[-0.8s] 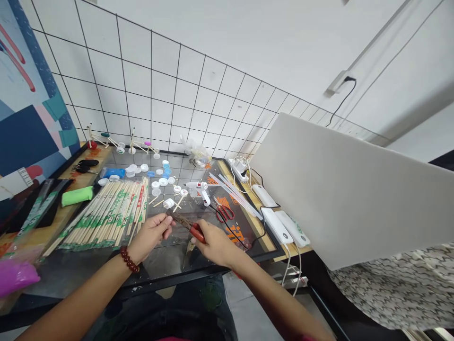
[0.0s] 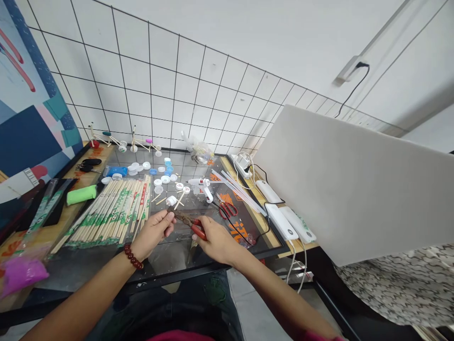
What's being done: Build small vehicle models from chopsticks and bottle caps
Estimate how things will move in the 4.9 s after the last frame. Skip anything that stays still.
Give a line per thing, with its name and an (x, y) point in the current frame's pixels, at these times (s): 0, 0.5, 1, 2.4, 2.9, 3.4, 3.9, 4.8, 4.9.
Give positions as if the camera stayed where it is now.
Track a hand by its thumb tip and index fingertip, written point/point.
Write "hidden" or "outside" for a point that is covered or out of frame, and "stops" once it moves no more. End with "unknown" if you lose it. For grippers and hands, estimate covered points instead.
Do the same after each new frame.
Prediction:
red-handled pliers: (191, 224) (190, 222) (192, 224) (183, 224) (180, 229) (182, 227) stops
wooden chopstick: (167, 220) (164, 227) (168, 232) (160, 234) (153, 235) (160, 227) stops
left hand: (176, 211)/(174, 224) (174, 209)/(174, 222) (180, 212)/(176, 226) (173, 224)/(169, 227) (171, 225)/(165, 230) (175, 221)/(169, 227) (177, 218)/(170, 223) (178, 212)/(165, 225) (178, 212)/(165, 225)
right hand: (195, 237)/(195, 226) (200, 234)/(198, 224) (203, 235)/(200, 228) (194, 238)/(189, 227) (186, 243)/(185, 232) (185, 246)/(185, 234) (185, 245)/(184, 232) (189, 236)/(189, 229) (188, 237)/(189, 228)

